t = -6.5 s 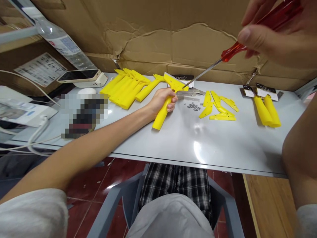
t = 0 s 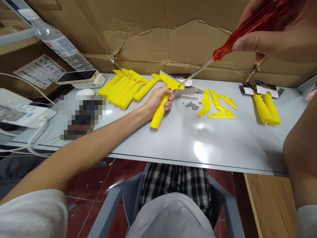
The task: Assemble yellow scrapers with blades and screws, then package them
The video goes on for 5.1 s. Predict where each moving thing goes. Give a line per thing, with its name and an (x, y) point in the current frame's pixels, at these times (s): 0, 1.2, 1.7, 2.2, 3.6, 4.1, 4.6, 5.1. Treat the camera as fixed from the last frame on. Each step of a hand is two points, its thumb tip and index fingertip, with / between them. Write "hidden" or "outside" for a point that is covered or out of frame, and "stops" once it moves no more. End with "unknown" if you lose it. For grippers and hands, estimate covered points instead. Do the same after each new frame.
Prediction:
red-handled screwdriver: hidden hidden (233, 71) (220, 94) (214, 93) stops
left hand: (173, 91)/(168, 91) (173, 91)/(168, 91) (172, 89)/(175, 89) (172, 91)/(178, 90) (168, 83)/(177, 88) (170, 86)/(181, 88) (171, 87)/(180, 89) (172, 88)/(181, 91)

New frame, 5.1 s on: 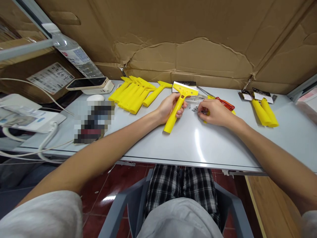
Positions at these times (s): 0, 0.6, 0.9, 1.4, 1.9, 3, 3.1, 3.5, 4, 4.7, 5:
yellow scraper with blade: (178, 105) (178, 105) (178, 105) (178, 106) (178, 106) (178, 105) (179, 107) (183, 106) (182, 106) (184, 110) (184, 110)
small metal screw: hidden hidden hidden hidden hidden (203, 98) (202, 97) (203, 98) (202, 97) (198, 104) (197, 104)
left hand: (180, 95)/(189, 97) (180, 95)/(189, 97) (181, 95)/(190, 97) (182, 95)/(190, 97) (181, 95)/(191, 96) (186, 90)/(186, 99) (188, 94)/(187, 101) (194, 102)/(191, 106) (194, 102)/(191, 106) (194, 106)/(192, 111) (194, 107)/(192, 111)
right hand: (201, 114)/(200, 114) (201, 113)/(197, 113) (200, 113)/(197, 112) (201, 112)/(201, 113) (200, 113)/(201, 112) (201, 97)/(204, 101) (201, 96)/(204, 101) (202, 96)/(202, 100) (202, 96)/(202, 100) (199, 103)/(199, 105) (198, 104)/(199, 105)

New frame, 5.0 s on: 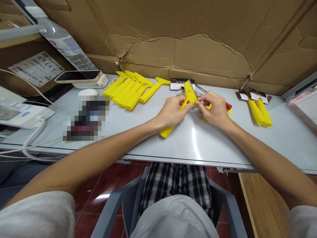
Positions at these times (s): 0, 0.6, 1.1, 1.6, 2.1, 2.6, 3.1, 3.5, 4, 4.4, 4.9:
right hand: (197, 102)/(197, 103) (197, 103)/(196, 103) (198, 103)/(196, 103) (198, 103)/(196, 103) (197, 103)/(196, 104) (202, 101)/(198, 95) (198, 104)/(193, 100) (198, 104)/(193, 100) (198, 104)/(194, 100) (197, 104)/(194, 99) (214, 93)/(213, 94)

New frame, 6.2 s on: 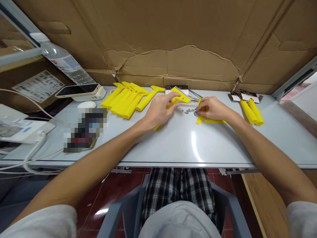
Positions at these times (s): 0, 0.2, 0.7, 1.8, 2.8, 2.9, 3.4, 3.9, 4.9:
yellow scraper with blade: (171, 106) (171, 105) (174, 112) (175, 110) (176, 111) (177, 112) (181, 118) stops
left hand: (178, 105)/(180, 97) (178, 104)/(183, 99) (183, 105)/(184, 99) (182, 104)/(180, 97) (185, 106)/(181, 98) (187, 107)/(183, 99) (191, 114)/(188, 105) stops
right hand: (199, 113)/(196, 113) (199, 113)/(197, 113) (199, 113)/(196, 113) (187, 115)/(186, 115) (196, 100)/(193, 100) (195, 100)/(192, 100) (193, 101)/(189, 101) (192, 102)/(189, 102) (190, 104)/(188, 104)

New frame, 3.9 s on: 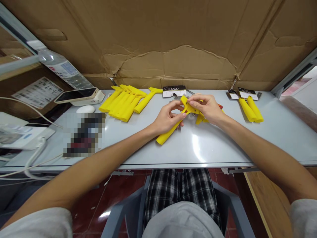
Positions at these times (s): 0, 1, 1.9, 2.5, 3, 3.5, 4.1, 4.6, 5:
right hand: (188, 102)/(186, 102) (187, 104)/(185, 104) (187, 104)/(188, 106) (187, 104)/(188, 107) (186, 103)/(187, 106) (188, 105)/(187, 103) (187, 104)/(188, 106) (187, 105)/(188, 106) (195, 97)/(195, 99)

